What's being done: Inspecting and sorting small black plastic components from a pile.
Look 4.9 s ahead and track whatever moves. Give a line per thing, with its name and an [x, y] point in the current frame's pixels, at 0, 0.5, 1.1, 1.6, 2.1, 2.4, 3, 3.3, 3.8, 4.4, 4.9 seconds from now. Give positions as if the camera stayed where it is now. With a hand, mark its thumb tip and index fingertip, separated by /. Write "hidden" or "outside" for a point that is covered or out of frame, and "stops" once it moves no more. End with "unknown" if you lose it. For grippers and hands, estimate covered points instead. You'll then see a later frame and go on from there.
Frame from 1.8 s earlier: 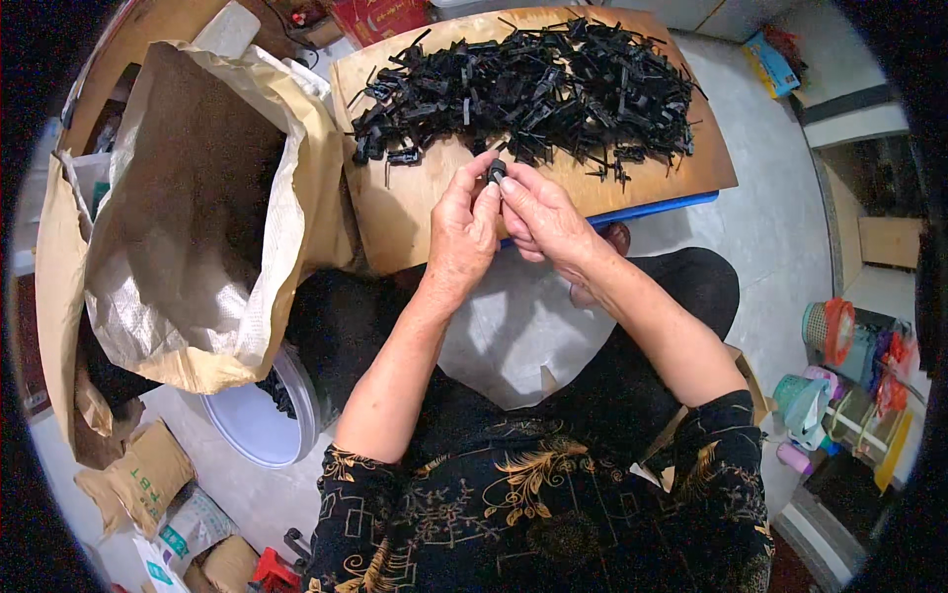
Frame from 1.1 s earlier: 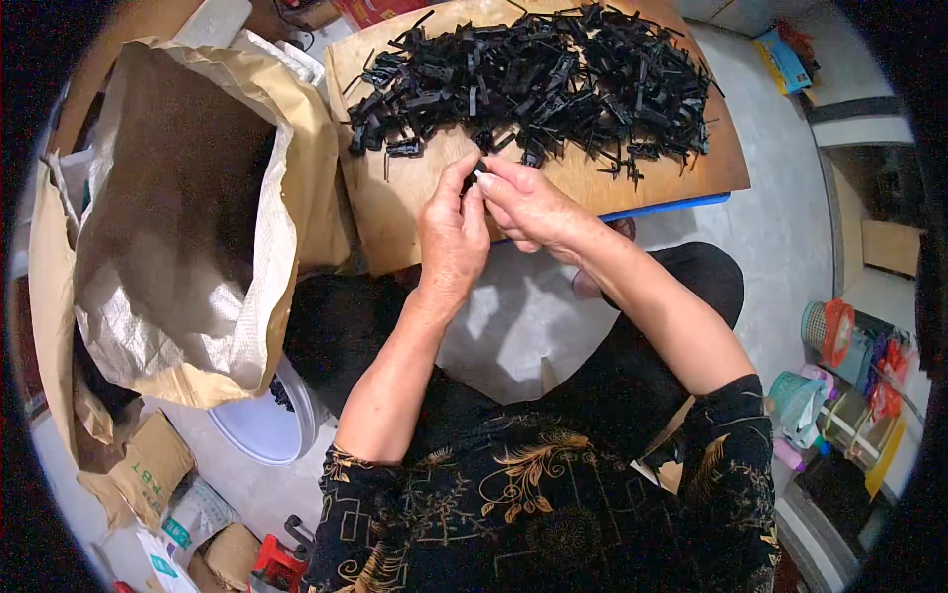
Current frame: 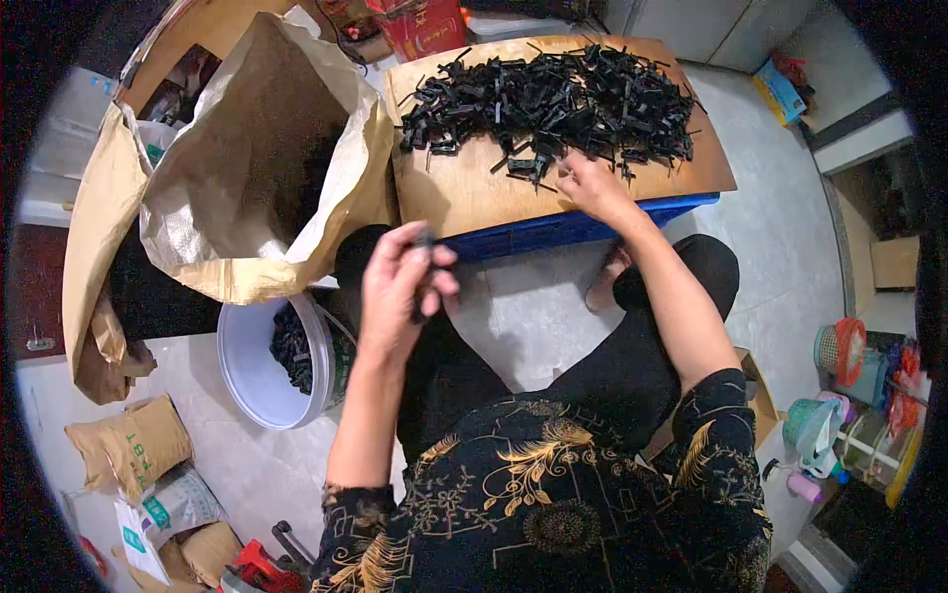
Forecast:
small metal trimming blade: hidden hidden [543, 154] [527, 149] [521, 152] [518, 154] [510, 154] [510, 155] [548, 141] [539, 159] [515, 173]
black plastic component: [424, 240] [281, 360] hidden hidden hidden hidden hidden hidden hidden hidden hidden
black plastic component: [521, 168] [521, 168] [519, 160] [512, 149] [512, 150] [514, 152] [507, 156] [507, 154] [504, 156] [519, 179] [504, 175]
left hand: [423, 248]/[424, 227] [273, 352]/[269, 345] [479, 199]/[474, 181] [494, 147]/[505, 142] [513, 156]/[504, 139] [519, 164]/[514, 142] [510, 165]/[507, 142] [513, 168]/[505, 141] [500, 155]/[499, 133] [537, 196]/[533, 161] [517, 184]/[515, 165]
right hand: [559, 180]/[564, 172] [550, 189]/[559, 183] [534, 168]/[535, 173] [529, 178]/[522, 168] [533, 154]/[521, 152] [525, 154]/[514, 150] [513, 151]/[504, 148] [512, 155]/[504, 154] [541, 149]/[533, 155] [526, 176]/[529, 183] [520, 174]/[515, 191]

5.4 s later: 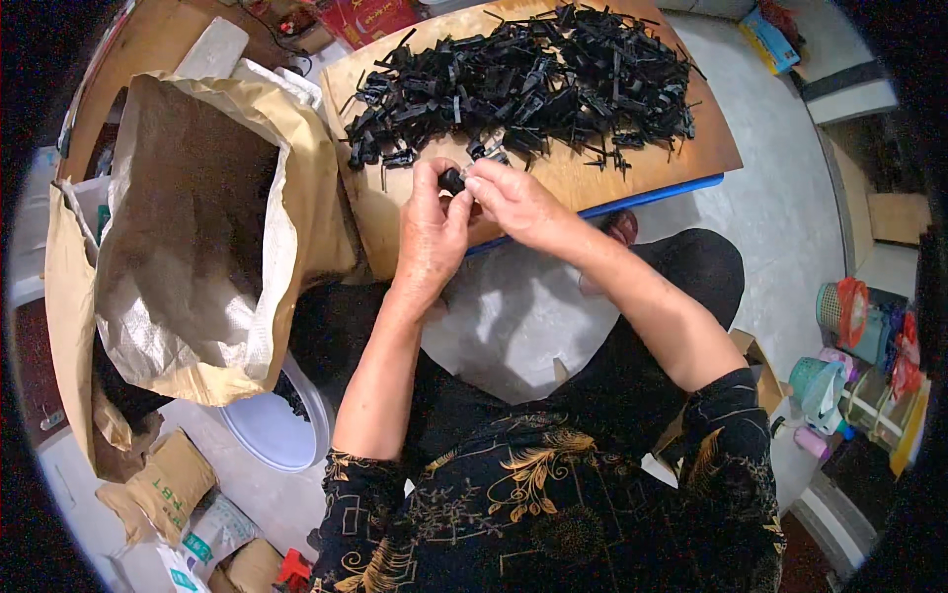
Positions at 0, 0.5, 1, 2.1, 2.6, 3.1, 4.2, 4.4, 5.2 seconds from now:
small metal trimming blade: [464, 175] [472, 140] [480, 110] [519, 166] [516, 179] [503, 181] [469, 175] [468, 163] [533, 170]
black plastic component: [450, 181] [421, 203] hidden hidden hidden hidden hidden hidden [489, 260]
black plastic component: [495, 157] [477, 167] [482, 178] [505, 192] [516, 202] [481, 185] [459, 179] [448, 164] [514, 215]
left hand: [466, 188]/[452, 171] [393, 163]/[413, 180] [416, 182]/[415, 171] [517, 222]/[506, 167] [528, 222]/[508, 192] [504, 203]/[492, 171] [478, 187]/[460, 163] [470, 172]/[452, 150] [517, 209]/[538, 178]
right hand: [469, 182]/[469, 186] [478, 153]/[491, 128] [467, 122]/[479, 123] [518, 179]/[516, 187] [518, 194]/[513, 202] [513, 185]/[512, 197] [478, 181]/[476, 175] [480, 164]/[468, 161] [522, 195]/[506, 195]

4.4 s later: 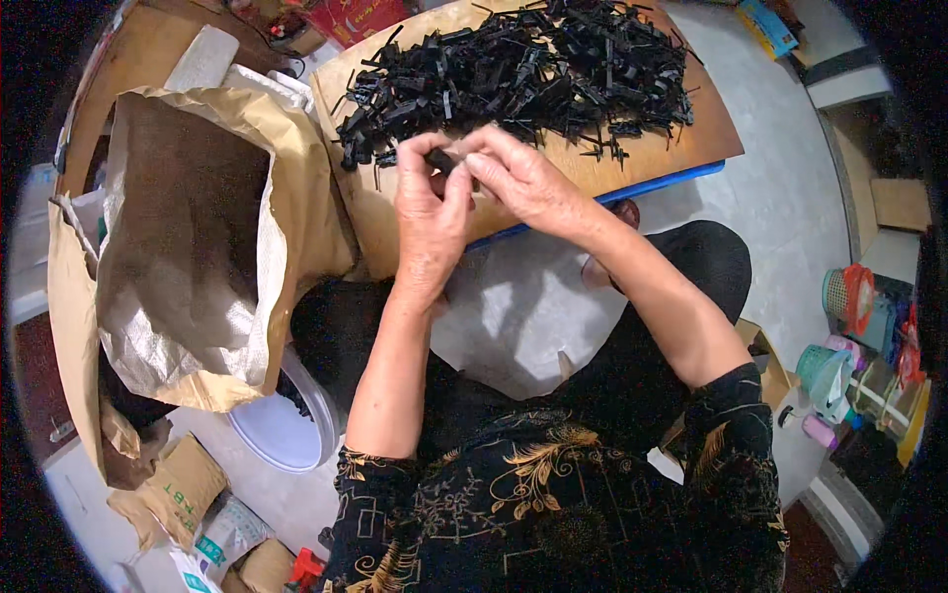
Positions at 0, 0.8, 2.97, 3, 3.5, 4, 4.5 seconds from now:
small metal trimming blade: [461, 159] [526, 163] [453, 169] [451, 169] [501, 152] [496, 146] [483, 201]
black plastic component: [441, 160] [510, 211] [446, 172] [444, 172] hidden hidden hidden
left hand: [464, 168]/[444, 145] [510, 203]/[531, 172] [454, 182]/[453, 151] [452, 182]/[451, 152] [311, 415]/[291, 390] [276, 395]/[259, 389] [495, 225]/[465, 135]
right hand: [473, 159]/[461, 156] [516, 189]/[500, 189] [459, 174]/[444, 170] [457, 176]/[442, 176] [502, 167]/[515, 157] [506, 158]/[514, 155] [486, 204]/[513, 214]

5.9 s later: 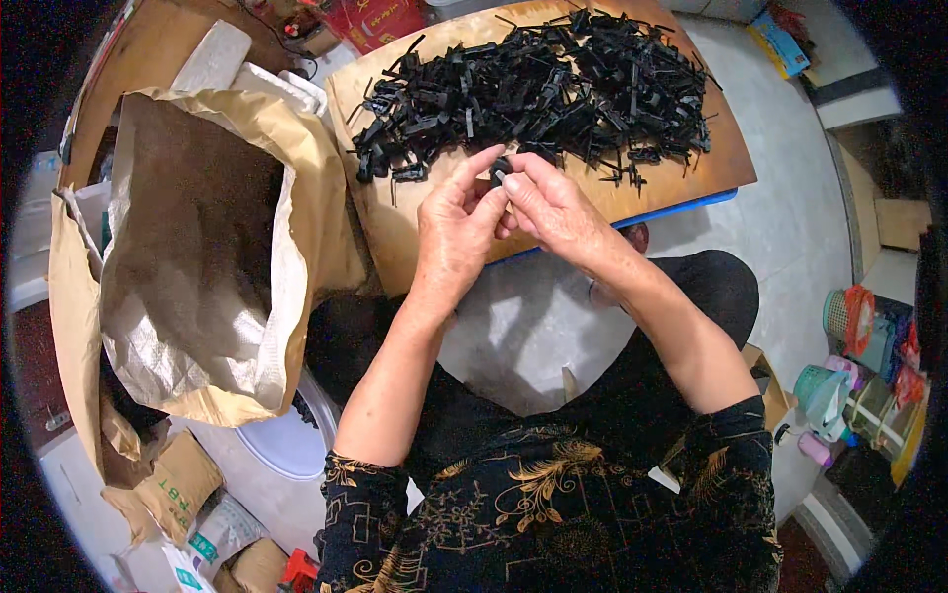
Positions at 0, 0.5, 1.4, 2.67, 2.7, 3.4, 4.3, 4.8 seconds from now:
small metal trimming blade: [501, 176] [486, 179] [556, 174] [483, 196] [482, 194] hidden [537, 119] [514, 149]
black plastic component: [499, 170] [483, 179] [529, 211] [471, 193] [468, 193] [437, 204] [478, 231] [449, 227]
black plastic component: hidden hidden hidden hidden hidden [532, 155] [527, 174] [471, 167]
left hand: [507, 189]/[504, 155] [482, 191]/[482, 160] [529, 214]/[531, 169] [494, 207]/[479, 185] [492, 205]/[476, 184] [419, 162]/[430, 178] [486, 169]/[492, 174] [439, 158]/[462, 165]
right hand: [508, 178]/[495, 170] [485, 180]/[480, 169] [539, 197]/[545, 206] [493, 201]/[492, 212] [492, 200]/[490, 210] [545, 159]/[565, 154] [527, 132]/[533, 149] [505, 170]/[516, 186]

